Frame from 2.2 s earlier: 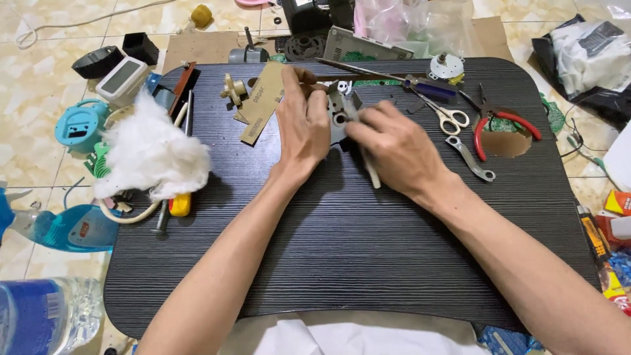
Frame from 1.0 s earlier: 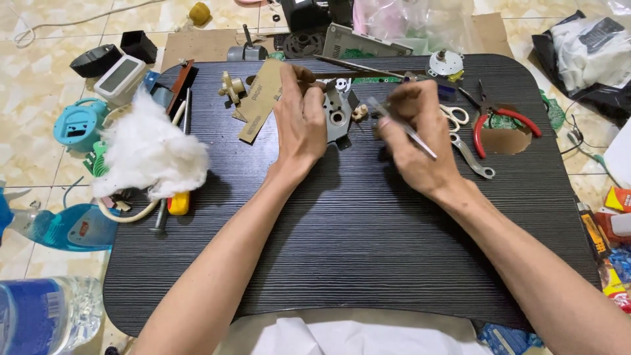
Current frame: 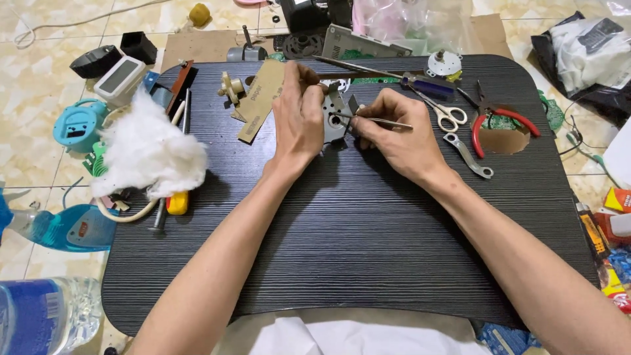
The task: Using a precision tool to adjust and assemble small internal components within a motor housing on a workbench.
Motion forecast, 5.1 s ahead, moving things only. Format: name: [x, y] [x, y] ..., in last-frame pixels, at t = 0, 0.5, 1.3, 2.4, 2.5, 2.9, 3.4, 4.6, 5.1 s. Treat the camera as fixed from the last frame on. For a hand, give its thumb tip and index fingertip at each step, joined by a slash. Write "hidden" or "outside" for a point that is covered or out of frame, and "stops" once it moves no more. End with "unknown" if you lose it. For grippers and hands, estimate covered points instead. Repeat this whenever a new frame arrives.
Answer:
slim metal tweezers: [374, 120] [375, 120] [372, 127] [374, 126] [374, 127] [376, 122] [375, 126] [367, 132] [367, 130]
left hand: [312, 88]/[316, 86] [316, 89]/[320, 84] [315, 89]/[322, 84] [317, 88]/[323, 87] [316, 88]/[323, 86] [316, 86]/[329, 83] [317, 86]/[338, 81] stops

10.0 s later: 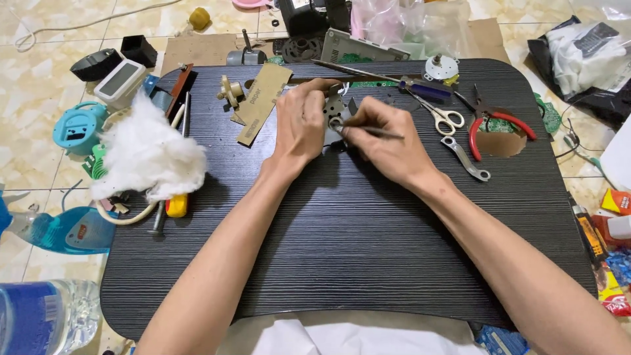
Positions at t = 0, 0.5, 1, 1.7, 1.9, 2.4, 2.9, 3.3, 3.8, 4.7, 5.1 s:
right hand: [344, 132]/[343, 132] [349, 125]/[348, 124] [346, 125]/[345, 125] [343, 129]/[342, 126] [345, 129]/[344, 125] [346, 130]/[349, 129] [346, 127]/[349, 128] [348, 124]/[353, 126] [344, 132]/[349, 135] [348, 123]/[352, 123] [345, 129]/[347, 128]

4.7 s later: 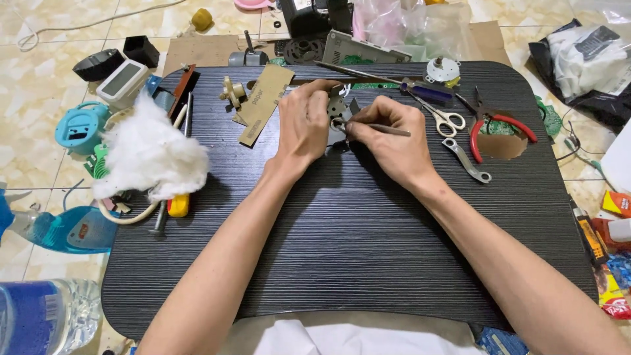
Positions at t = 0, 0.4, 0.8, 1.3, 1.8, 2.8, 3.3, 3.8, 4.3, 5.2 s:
slim metal tweezers: [373, 128] [369, 134] [374, 128] [371, 131] [366, 136] [376, 122] [378, 121] [378, 122] [378, 119] [382, 117]
left hand: [316, 91]/[340, 82] [317, 94]/[339, 87] [318, 96]/[338, 87] [317, 94]/[341, 85] [314, 95]/[340, 78] [350, 147]/[325, 91] [352, 150]/[328, 93] [347, 148]/[328, 92] [347, 148]/[329, 93] [346, 150]/[338, 82]

